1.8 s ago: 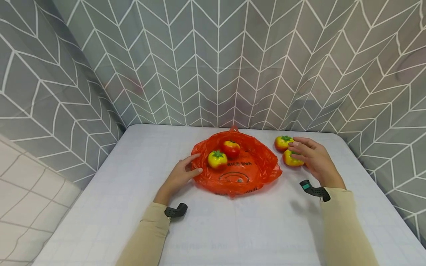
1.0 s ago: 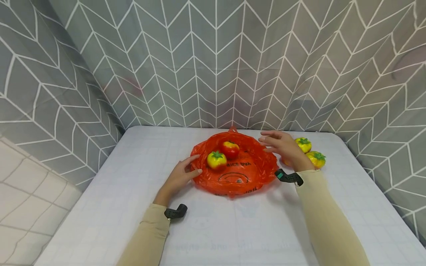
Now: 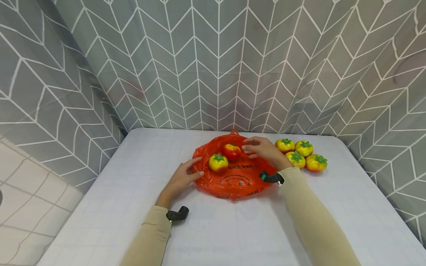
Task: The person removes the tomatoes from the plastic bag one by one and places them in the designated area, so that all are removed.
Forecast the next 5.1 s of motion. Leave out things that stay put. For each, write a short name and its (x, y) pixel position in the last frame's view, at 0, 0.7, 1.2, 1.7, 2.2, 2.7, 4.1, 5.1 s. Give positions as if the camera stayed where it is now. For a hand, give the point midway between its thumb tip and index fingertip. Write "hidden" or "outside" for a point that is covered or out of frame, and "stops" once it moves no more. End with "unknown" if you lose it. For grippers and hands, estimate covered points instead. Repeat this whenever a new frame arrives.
yellow-red tomato with green top: (232, 151) (231, 151) (231, 152) (233, 151) (233, 149) (236, 144) (248, 149) (260, 156)
right hand: (242, 145) (232, 151) (231, 154) (233, 150) (234, 148) (237, 143) (249, 148) (262, 156)

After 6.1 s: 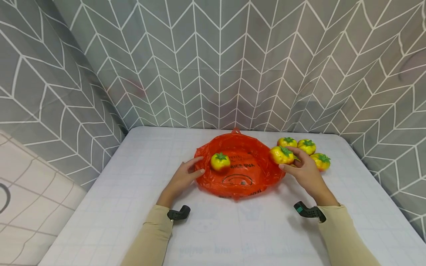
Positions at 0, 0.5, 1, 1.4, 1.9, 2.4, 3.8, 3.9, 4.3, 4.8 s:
yellow-red tomato with green top: (282, 156) (292, 157) (298, 160) (303, 164) (304, 167) (305, 169) (304, 176) stops
right hand: (284, 156) (296, 156) (302, 160) (307, 164) (308, 167) (308, 170) (306, 177) stops

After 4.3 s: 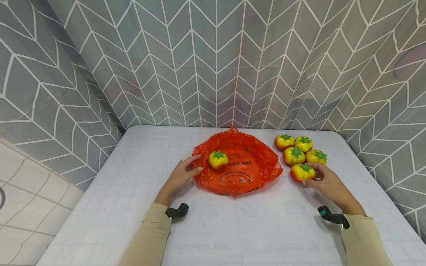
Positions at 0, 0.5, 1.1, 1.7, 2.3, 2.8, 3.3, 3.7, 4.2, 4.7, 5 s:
right hand: (304, 173) (305, 173) (305, 173) (305, 172) (304, 173) (304, 171) (305, 171) (309, 169) (312, 163) (305, 157) (294, 151)

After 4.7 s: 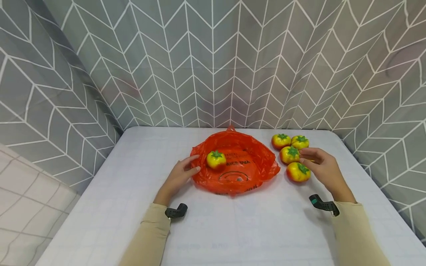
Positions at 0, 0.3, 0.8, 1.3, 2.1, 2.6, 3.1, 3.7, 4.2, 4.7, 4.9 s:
right hand: (302, 155) (290, 150) (278, 147) (262, 147) (234, 152) (222, 155) (217, 158) (216, 160) (217, 160) (219, 156) (220, 154)

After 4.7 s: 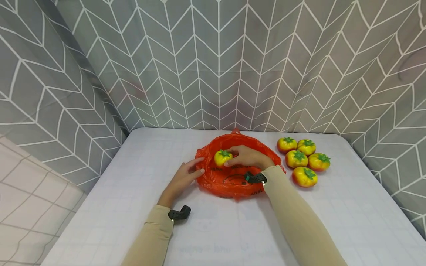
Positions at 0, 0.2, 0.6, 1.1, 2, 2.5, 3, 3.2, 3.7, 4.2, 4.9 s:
yellow-red tomato with green top: (223, 159) (224, 156) (231, 150) (237, 149) (259, 151) (277, 152) (293, 153) (299, 153) (308, 151) (317, 155) (327, 159)
right hand: (224, 159) (225, 156) (232, 149) (239, 150) (263, 152) (282, 152) (298, 153) (305, 153) (313, 151) (322, 154) (333, 160)

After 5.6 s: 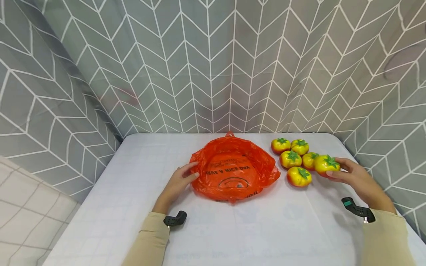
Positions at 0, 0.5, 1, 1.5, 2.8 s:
yellow-red tomato with green top: (326, 166) (326, 171) (326, 178) stops
right hand: (331, 167) (333, 173) (332, 179) (330, 180) (328, 179)

